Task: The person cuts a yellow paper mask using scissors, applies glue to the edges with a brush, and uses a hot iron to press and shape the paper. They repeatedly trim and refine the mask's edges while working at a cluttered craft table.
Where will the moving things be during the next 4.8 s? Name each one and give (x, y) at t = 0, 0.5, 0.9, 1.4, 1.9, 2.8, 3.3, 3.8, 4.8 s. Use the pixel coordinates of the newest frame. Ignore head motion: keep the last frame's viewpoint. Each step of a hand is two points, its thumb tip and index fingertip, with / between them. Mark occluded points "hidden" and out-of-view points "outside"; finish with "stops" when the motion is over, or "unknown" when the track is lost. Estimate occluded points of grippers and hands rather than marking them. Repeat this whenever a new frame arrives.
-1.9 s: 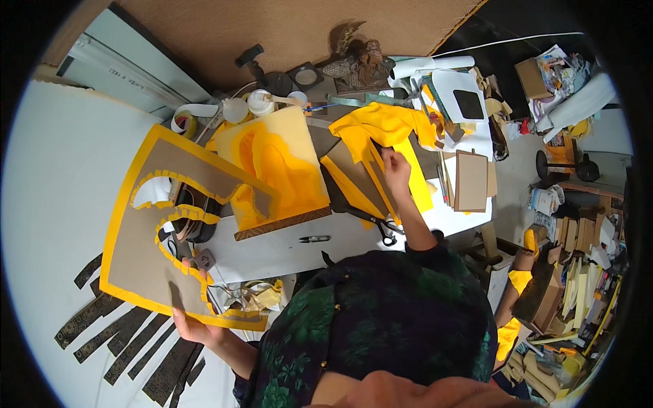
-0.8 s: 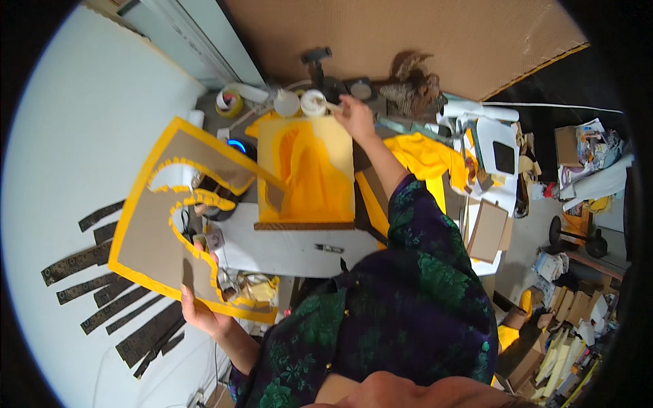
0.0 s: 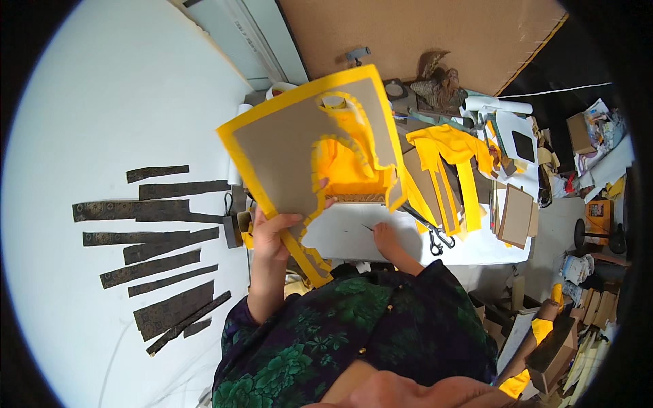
yellow-edged cardboard cutout panel: (308, 141) (375, 182) (446, 251) (431, 223) (394, 217) (420, 187) (427, 199) (427, 193) (443, 200)
small thread snips: (373, 230) (475, 284) (396, 341) (421, 332) (391, 336) (382, 328) (387, 329) (406, 325) (395, 323)
left hand: (297, 218)/(296, 167) (278, 208)/(358, 187) (320, 262)/(407, 241) (295, 245)/(381, 216) (271, 273)/(376, 218) (293, 294)/(382, 215) (298, 297)/(396, 226) (298, 284)/(397, 224) (342, 293)/(424, 248)
right hand: (375, 233)/(376, 229) (469, 267)/(481, 254) (389, 280)/(384, 284) (374, 275)/(423, 259) (374, 311)/(412, 286) (378, 315)/(390, 309) (382, 312)/(395, 308) (400, 305)/(418, 298) (388, 299)/(404, 294)

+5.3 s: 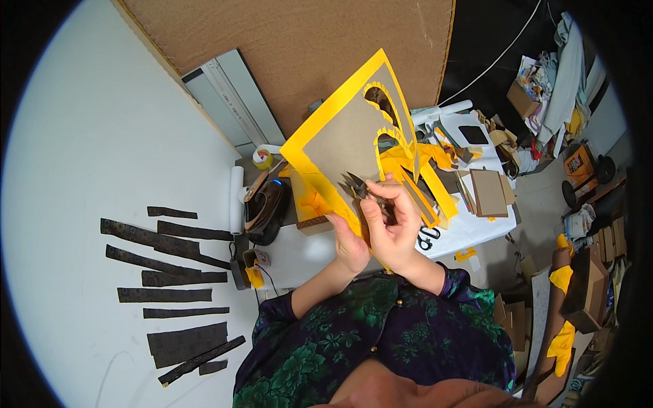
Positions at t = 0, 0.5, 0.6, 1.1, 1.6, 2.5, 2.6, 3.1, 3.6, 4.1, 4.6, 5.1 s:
yellow-edged cardboard cutout panel: (365, 141) (376, 143) (376, 143) (378, 145) (366, 142) (382, 146) (385, 146) (389, 158) (397, 193) (393, 197) (387, 189) (385, 156)
small thread snips: (365, 193) (359, 191) (360, 191) (360, 191) (423, 174) (420, 185) (397, 188) (391, 166) (396, 152) (393, 152) (394, 169) (385, 220)
left hand: (322, 216)/(364, 173) (331, 222)/(367, 182) (331, 222)/(367, 183) (334, 221)/(369, 181) (319, 215)/(356, 169) (324, 208)/(352, 172) (322, 210)/(350, 176) (320, 192)/(366, 172) (329, 165)/(374, 174) (327, 163)/(372, 171) (322, 157)/(370, 165) (313, 146)/(361, 145)
right hand: (362, 200)/(369, 188) (358, 200)/(366, 182) (358, 199)/(366, 184) (359, 198)/(366, 186) (411, 182)/(423, 162) (384, 171)/(400, 141) (361, 193)/(376, 144) (391, 178)/(401, 155) (408, 156)/(406, 138) (402, 159)/(400, 138) (406, 177)/(405, 155) (362, 208)/(356, 181)

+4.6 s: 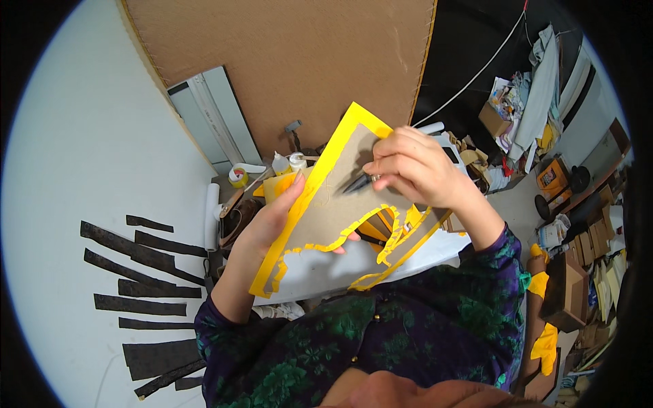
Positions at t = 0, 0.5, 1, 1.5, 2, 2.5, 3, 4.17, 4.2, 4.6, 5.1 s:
yellow-edged cardboard cutout panel: (359, 201) (357, 171) (323, 140) (298, 130) (322, 134) (279, 127) (245, 123) (221, 117) (220, 117) (243, 128) (299, 131)
small thread snips: (365, 181) (357, 228) (437, 172) (343, 220) (328, 217) (369, 237) (367, 258) (371, 242) (375, 239) (420, 186) (319, 226)
left hand: (300, 170)/(343, 179) (292, 160)/(336, 162) (247, 149)/(303, 138) (234, 153)/(292, 125) (254, 159)/(312, 133) (222, 168)/(268, 131) (205, 173)/(229, 128) (189, 198)/(207, 145) (187, 201)/(205, 148) (190, 222)/(232, 151) (228, 215)/(275, 162)
right hand: (376, 188)/(375, 168) (336, 219)/(330, 193) (417, 146)/(413, 145) (340, 231)/(346, 211) (330, 230)/(333, 211) (361, 245)/(367, 224) (350, 270)/(358, 245) (345, 237)/(353, 220) (349, 231)/(356, 216) (421, 174)/(404, 180) (303, 198)/(312, 185)

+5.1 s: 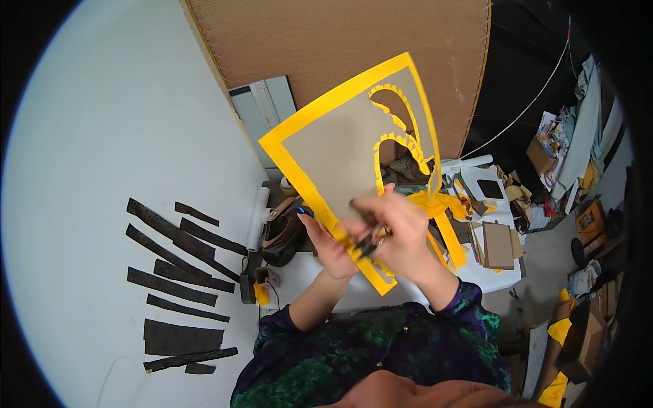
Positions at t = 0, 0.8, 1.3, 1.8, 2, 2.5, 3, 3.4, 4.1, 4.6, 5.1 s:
yellow-edged cardboard cutout panel: (363, 151) (356, 160) (382, 183) (384, 210) (383, 222) (388, 236) (388, 237) (392, 238) (399, 241) stops
small thread snips: (371, 241) (447, 195) (455, 200) (455, 204) (428, 206) (383, 204) (383, 206) (394, 200) (389, 193) (386, 193) (382, 192)
left hand: (287, 217)/(338, 176) (315, 214)/(338, 184) (283, 177)/(287, 153) (312, 179)/(325, 196) (319, 182)/(330, 202) (338, 195)/(340, 218) (337, 196)/(341, 219) (338, 202)/(343, 219) (338, 213)/(354, 219) stops
right hand: (360, 213)/(370, 203) (421, 180)/(413, 172) (424, 190)/(420, 186) (427, 198)/(432, 185) (423, 220)/(436, 194) (387, 212)/(389, 192) (386, 215)/(386, 199) (394, 208)/(401, 188) (389, 203)/(396, 180) (386, 202)/(394, 181) (385, 201)/(392, 180)

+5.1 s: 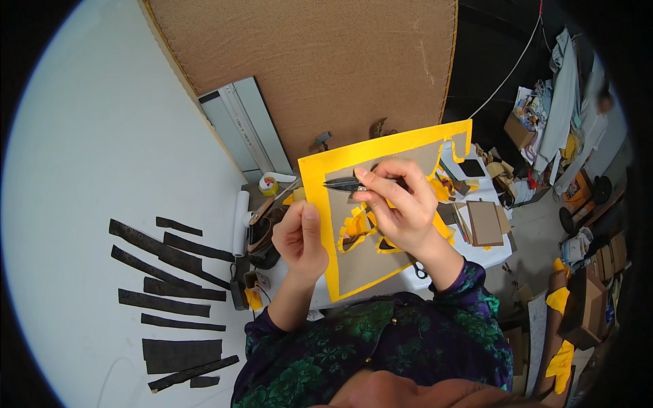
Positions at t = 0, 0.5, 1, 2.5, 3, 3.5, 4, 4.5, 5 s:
yellow-edged cardboard cutout panel: (374, 231) (368, 218) (389, 210) (360, 118) (359, 118) (365, 115) (364, 115) (374, 121) (386, 118)
small thread snips: (353, 185) (442, 186) (417, 170) (392, 211) (390, 216) (387, 219) (386, 218) (376, 220) (372, 219)
left hand: (305, 210)/(324, 213) (283, 215)/(302, 217) (318, 206)/(327, 203) (364, 220)/(356, 202) (366, 228)/(347, 200) (367, 230)/(349, 204) (367, 230)/(352, 205) (371, 231)/(367, 213) (374, 231)/(373, 213)
right hand: (357, 193)/(361, 171) (413, 177)/(437, 160) (391, 165)/(397, 167) (397, 222)/(402, 203) (395, 224)/(398, 207) (391, 229)/(396, 209) (390, 228)/(396, 208) (381, 232)/(386, 210) (381, 226)/(381, 207)

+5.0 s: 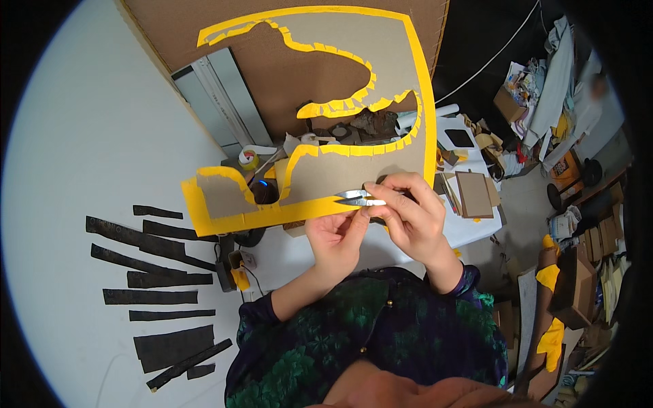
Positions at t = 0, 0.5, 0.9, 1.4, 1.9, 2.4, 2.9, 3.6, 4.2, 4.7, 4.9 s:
yellow-edged cardboard cutout panel: (377, 85) (390, 97) (402, 102) (407, 106) (411, 113) (402, 103) (399, 109) (409, 113) (423, 130) (425, 139) (439, 144)
small thread snips: (363, 198) (369, 194) (374, 186) (373, 187) (375, 189) (472, 176) (422, 186) (407, 186) (411, 191) (398, 188) (407, 184)
left hand: (365, 210)/(364, 191) (368, 212)/(367, 190) (370, 213)/(362, 186) (368, 214)/(360, 186) (368, 218)/(361, 191) (358, 217)/(349, 187) (339, 205)/(342, 188) (343, 217)/(336, 192) (361, 215)/(358, 191) (365, 223)/(360, 202) (321, 205)/(313, 182)
right hand: (374, 205)/(373, 185) (378, 204)/(379, 182) (383, 196)/(382, 174) (381, 197)/(380, 174) (384, 195)/(384, 176) (445, 179)/(456, 166) (415, 193)/(426, 174) (406, 194)/(415, 176) (404, 198)/(413, 176) (370, 191)/(380, 176) (377, 187)/(391, 189)

